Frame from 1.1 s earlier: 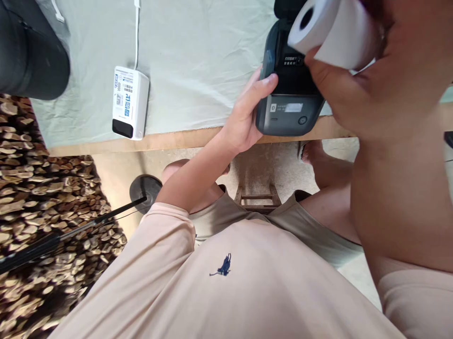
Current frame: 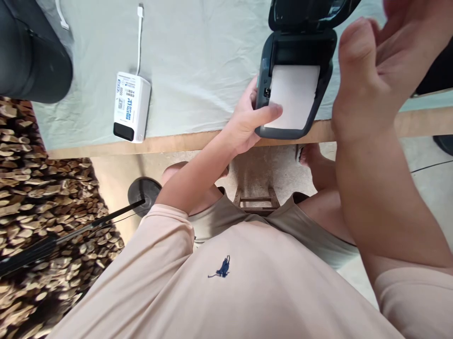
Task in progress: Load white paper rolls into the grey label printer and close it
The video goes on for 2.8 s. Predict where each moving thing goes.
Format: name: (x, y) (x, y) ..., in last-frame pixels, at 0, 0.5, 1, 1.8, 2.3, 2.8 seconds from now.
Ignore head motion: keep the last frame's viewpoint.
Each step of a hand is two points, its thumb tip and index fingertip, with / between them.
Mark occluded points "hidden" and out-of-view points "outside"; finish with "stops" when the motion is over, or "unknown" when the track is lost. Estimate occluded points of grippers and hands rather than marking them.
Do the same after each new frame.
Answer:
white paper roll: (294, 88) (291, 93) (284, 123) (283, 120) (286, 110) (299, 83)
left hand: (285, 104)/(287, 82) (282, 108)/(284, 80) (275, 89)/(284, 75) (256, 78)/(273, 90) (251, 75)/(270, 91) (275, 85)/(290, 88)
right hand: (364, 35)/outside (329, 77)/(331, 22) unknown

